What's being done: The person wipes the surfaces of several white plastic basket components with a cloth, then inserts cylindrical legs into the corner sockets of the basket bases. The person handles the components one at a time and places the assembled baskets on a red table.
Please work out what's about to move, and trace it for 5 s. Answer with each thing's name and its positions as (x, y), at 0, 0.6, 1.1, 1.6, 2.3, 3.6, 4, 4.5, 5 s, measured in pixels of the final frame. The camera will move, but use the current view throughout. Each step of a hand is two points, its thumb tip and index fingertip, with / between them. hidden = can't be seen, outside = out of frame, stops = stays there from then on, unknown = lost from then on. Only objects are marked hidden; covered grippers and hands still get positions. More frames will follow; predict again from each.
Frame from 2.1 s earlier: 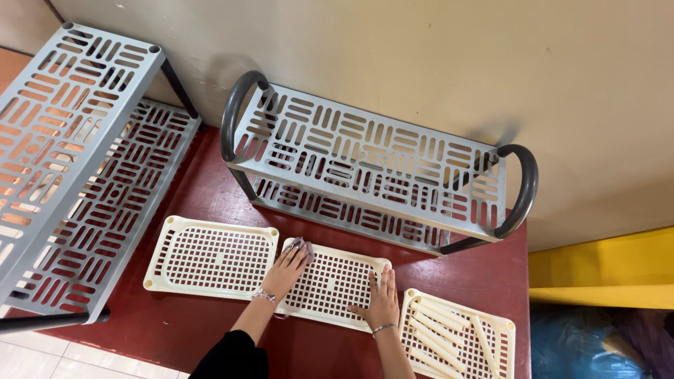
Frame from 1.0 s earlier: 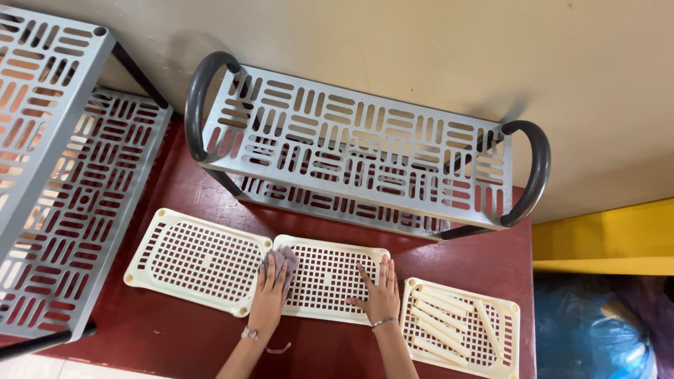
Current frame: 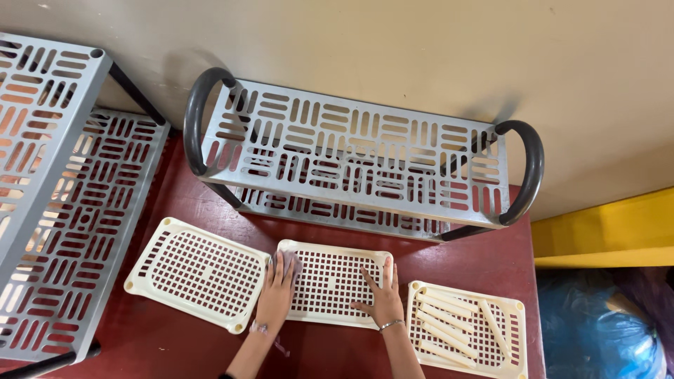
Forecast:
grey-purple cloth: (288, 264) (289, 280) (309, 280) (318, 267) (317, 267) (317, 271) (348, 291) (325, 272) (321, 280)
left hand: (292, 282)/(293, 260) (301, 299)/(293, 275) (323, 289)/(322, 270) (327, 273)/(314, 250) (321, 283)/(317, 259) (309, 288)/(312, 261) (336, 310)/(350, 284) (327, 292)/(325, 268) (329, 298)/(315, 273)

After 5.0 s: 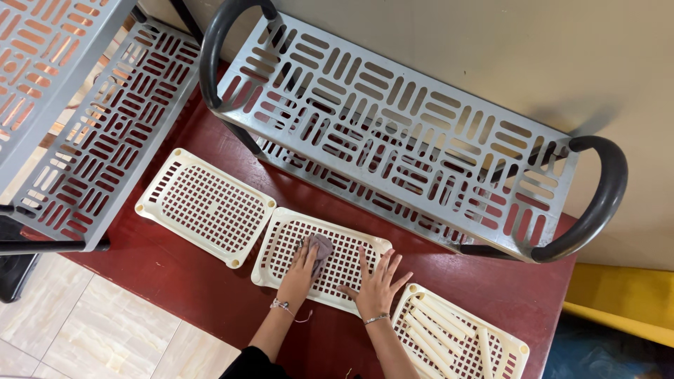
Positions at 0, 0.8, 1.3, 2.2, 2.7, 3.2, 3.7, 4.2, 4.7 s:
grey-purple cloth: (318, 251) (343, 269) (345, 274) (345, 270) (339, 282) (337, 280) (338, 283) (321, 271) (332, 277)
left hand: (322, 270)/(314, 242) (323, 292)/(315, 252) (323, 291)/(315, 252) (325, 282)/(316, 249) (326, 281)/(318, 247) (325, 281)/(317, 249) (325, 280)/(317, 249) (314, 282)/(316, 245) (315, 282)/(309, 242)
right hand: (338, 291)/(364, 251) (343, 285)/(339, 259) (338, 283)/(344, 268) (343, 277)/(346, 273) (343, 290)/(343, 277) (344, 296)/(339, 283) (339, 296)/(343, 284) (328, 285)/(319, 271) (324, 285)/(322, 272)

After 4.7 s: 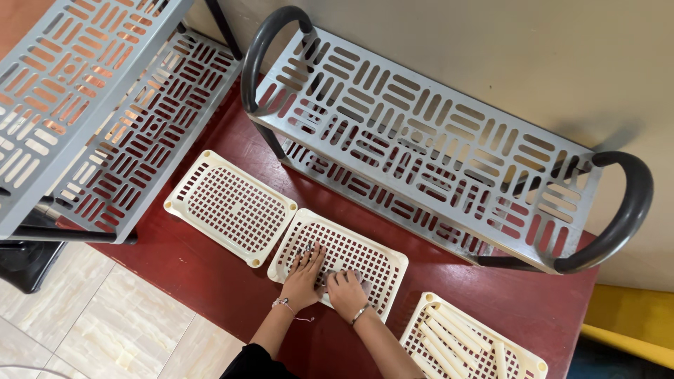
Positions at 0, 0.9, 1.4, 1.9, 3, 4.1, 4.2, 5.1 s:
grey-purple cloth: (343, 283) (345, 285) (349, 272) (357, 268) (447, 278) (451, 286) stops
white perforated basket tray: (338, 266) (340, 265) (338, 267) (340, 267) (355, 271) (362, 260) stops
white perforated basket base with corner sockets: (231, 207) (231, 207) (231, 207) (231, 207) (231, 207) (241, 207) (245, 208) (256, 225)
white cylindrical leg: hidden hidden hidden hidden hidden (424, 315) (397, 287) (336, 235)
left hand: (326, 287)/(323, 247) (329, 290)/(324, 247) (331, 292)/(325, 248) (330, 290)/(325, 247) (343, 288)/(342, 248) (287, 248)/(285, 231) (292, 248)/(288, 230) (273, 243)/(277, 214)
right hand: (335, 291)/(333, 278) (354, 295)/(346, 279) (358, 284)/(346, 263) (362, 280)/(356, 264) (448, 289)/(465, 273) (413, 312)/(414, 294) (384, 319)/(392, 288) (327, 225)/(335, 227)

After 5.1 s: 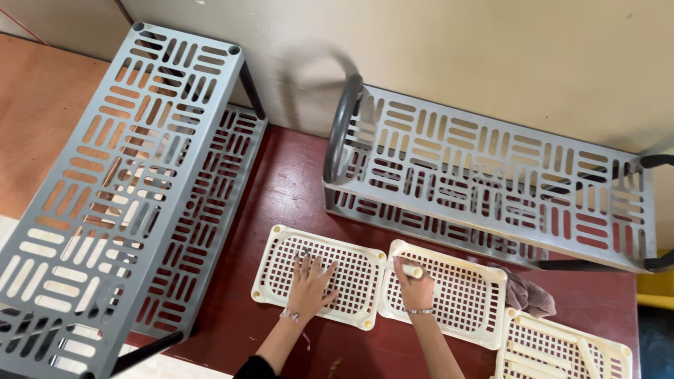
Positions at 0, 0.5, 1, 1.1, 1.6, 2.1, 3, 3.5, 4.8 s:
white cylindrical leg: (405, 268) (392, 255) (387, 251) (389, 254) (390, 254) (394, 256) (387, 249) stops
right hand: (395, 261)/(400, 260) (379, 253)/(385, 250) (376, 254)/(378, 249) (377, 256)/(378, 250) (380, 257)/(381, 250) (383, 252)/(387, 251) (385, 257)/(386, 244) (384, 253)/(394, 243) (384, 250)/(397, 245)

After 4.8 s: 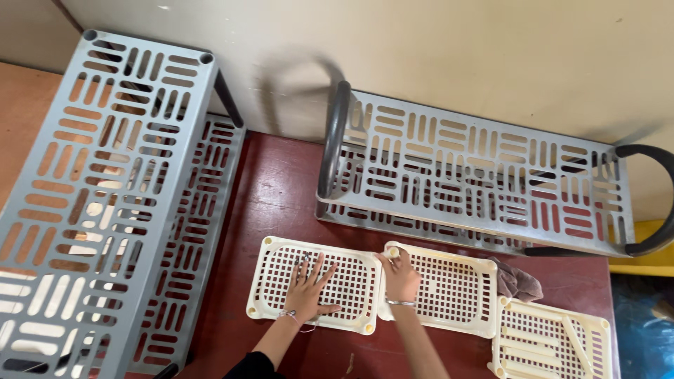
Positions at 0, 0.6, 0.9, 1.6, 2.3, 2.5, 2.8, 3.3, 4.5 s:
white perforated basket tray: (438, 288) (438, 288) (438, 288) (438, 288) (442, 290) (458, 293) (523, 316) (578, 300) (564, 280)
white perforated basket base with corner sockets: (315, 284) (315, 284) (315, 284) (312, 280) (310, 278) (315, 278) (366, 287) (400, 290) (396, 290)
white cylindrical leg: (388, 255) (387, 258) (386, 259) (455, 263) stops
left hand: (342, 313)/(336, 264) (343, 312)/(336, 264) (342, 311)/(336, 264) (341, 308)/(333, 260) (339, 304)/(331, 260) (344, 302)/(336, 259) (392, 313)/(387, 269) (427, 317)/(420, 272) (421, 312)/(417, 273)
right hand: (380, 257)/(392, 250) (382, 259)/(391, 255) (383, 266)/(389, 247) (376, 274)/(397, 252) (419, 327)/(418, 311) (437, 338)/(434, 319) (495, 358)/(491, 337) (557, 342)/(555, 326) (521, 349)/(527, 339)

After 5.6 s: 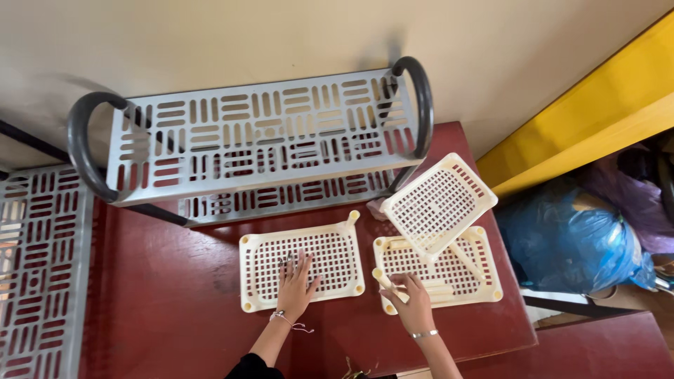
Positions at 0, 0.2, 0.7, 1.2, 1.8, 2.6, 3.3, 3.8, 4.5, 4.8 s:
white cylindrical leg: (390, 286) (387, 279) (369, 294) (367, 294) (363, 291) (361, 286) (353, 285) (368, 290) (360, 288) (364, 291)
right hand: (385, 290)/(394, 281) (372, 287)/(378, 277) (360, 294)/(367, 288) (358, 293)/(369, 294) (346, 296)/(366, 282) (353, 269)/(360, 275) (338, 287)/(353, 265) (366, 295)/(370, 283) (361, 296)/(365, 275) (367, 294)/(372, 285)

